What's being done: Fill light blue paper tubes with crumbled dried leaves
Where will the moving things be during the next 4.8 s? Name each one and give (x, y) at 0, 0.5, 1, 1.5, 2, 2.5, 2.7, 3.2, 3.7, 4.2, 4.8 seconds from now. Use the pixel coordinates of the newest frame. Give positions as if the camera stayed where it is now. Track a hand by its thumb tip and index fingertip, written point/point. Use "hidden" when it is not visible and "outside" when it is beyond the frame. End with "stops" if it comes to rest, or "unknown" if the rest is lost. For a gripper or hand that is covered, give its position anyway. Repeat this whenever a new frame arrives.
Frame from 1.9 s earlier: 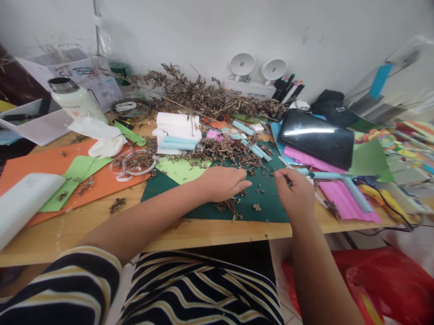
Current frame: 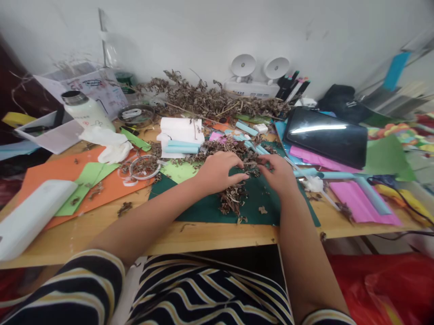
small dried leaf piece: (265, 164) (263, 157) (277, 145) (251, 171) (247, 184) (247, 170) hidden hidden hidden hidden hidden
left hand: (247, 178)/(241, 171) (241, 166)/(235, 167) (240, 163)/(237, 164) (248, 174)/(249, 174) (247, 181)/(242, 184) (244, 174)/(231, 183) (239, 178)/(241, 179) (249, 189)/(237, 194) (242, 164)/(236, 171) (238, 160)/(239, 156) (235, 165)/(235, 167)
right hand: (259, 166)/(257, 158) (266, 160)/(268, 150) (276, 152)/(279, 144) (254, 177)/(253, 170) (249, 188)/(249, 184) (250, 167)/(253, 168) (252, 170)/(251, 167) (254, 169)/(250, 161) (262, 164)/(257, 161) (263, 159)/(259, 158) (245, 168)/(241, 167)

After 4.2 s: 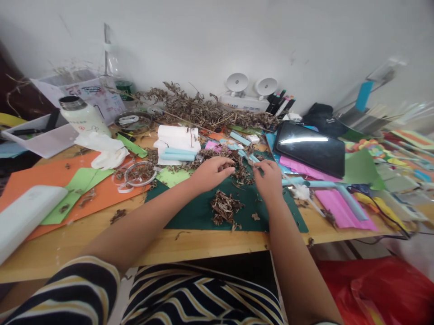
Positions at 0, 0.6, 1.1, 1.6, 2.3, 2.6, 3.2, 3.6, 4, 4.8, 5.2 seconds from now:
left hand: (233, 169)/(234, 165) (231, 173)/(230, 175) (233, 170)/(235, 170) (246, 186)/(243, 188) (242, 208)/(239, 209) (247, 202)/(239, 198) (232, 168)/(218, 173) (133, 137)/(128, 117) (203, 143)/(199, 130) (240, 180)/(233, 181) (236, 169)/(227, 174)
right hand: (256, 168)/(253, 166) (240, 176)/(236, 175) (238, 196)/(238, 190) (248, 188)/(245, 189) (294, 184)/(292, 185) (275, 184)/(274, 184) (265, 186)/(264, 189) (251, 176)/(251, 168) (247, 173)/(247, 172) (235, 211)/(232, 212) (251, 188)/(245, 182)

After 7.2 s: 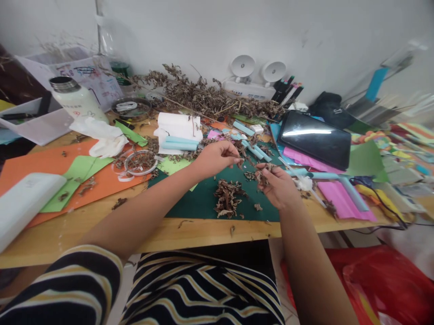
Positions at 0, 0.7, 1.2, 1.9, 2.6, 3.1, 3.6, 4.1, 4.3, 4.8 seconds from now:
dried leaf sprig: (262, 175) (254, 180) (252, 176) hidden hidden hidden hidden hidden hidden hidden
left hand: (239, 162)/(236, 160) (251, 196)/(255, 155) (243, 181)/(243, 184) (226, 172)/(231, 171) (268, 203)/(275, 185) (260, 179)/(262, 173) (253, 149)/(251, 153) (219, 123)/(222, 129) (192, 97)/(205, 102) (118, 38)/(141, 50)
right hand: (262, 169)/(259, 167) (257, 172)/(256, 166) (248, 179)/(250, 177) (300, 205)/(293, 196) (232, 238)/(245, 207) (245, 220)/(255, 206) (242, 214)/(241, 210) (268, 199)/(261, 196) (257, 164)/(257, 158) (226, 156)/(239, 141)

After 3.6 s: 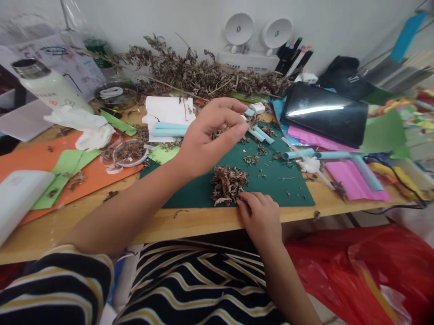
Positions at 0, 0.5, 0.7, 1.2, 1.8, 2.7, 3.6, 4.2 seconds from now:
clump of crumbled dried leaves: hidden hidden (231, 133) (227, 132) (215, 127) (252, 155) stops
left hand: (244, 125)/(243, 131) (206, 99)/(212, 107) (166, 64)/(185, 71) outside unknown
right hand: (240, 200)/(239, 196) (268, 184)/(260, 181) (256, 147)/(256, 140) (222, 140)/(237, 122) (215, 131)/(216, 127) (254, 153)/(256, 139) (275, 143)/(273, 134) (274, 147)/(277, 138)

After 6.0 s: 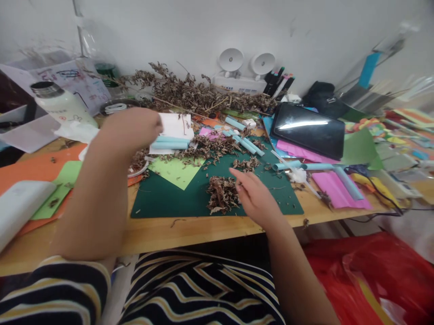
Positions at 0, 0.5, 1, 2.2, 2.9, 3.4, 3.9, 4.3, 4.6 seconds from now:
dried leaf stem: hidden (260, 165) (252, 160) (258, 185) (251, 186) (256, 189) hidden hidden hidden
right hand: (239, 187)/(229, 170) (255, 167)/(257, 161) (256, 161)/(257, 159) (262, 185)/(262, 185) (252, 188)/(250, 184) (246, 186)/(248, 189) (247, 186)/(241, 179) (239, 170)/(244, 153) (232, 164)/(232, 164)

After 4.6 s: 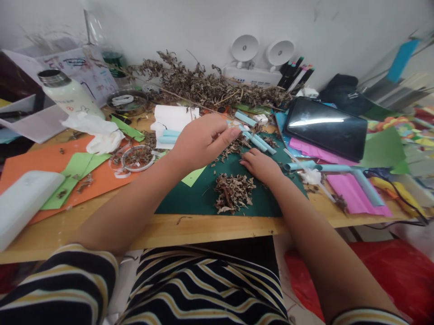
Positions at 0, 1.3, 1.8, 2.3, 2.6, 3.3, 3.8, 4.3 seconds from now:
left hand: (239, 129)/(220, 145) (309, 95)/(302, 100) unknown

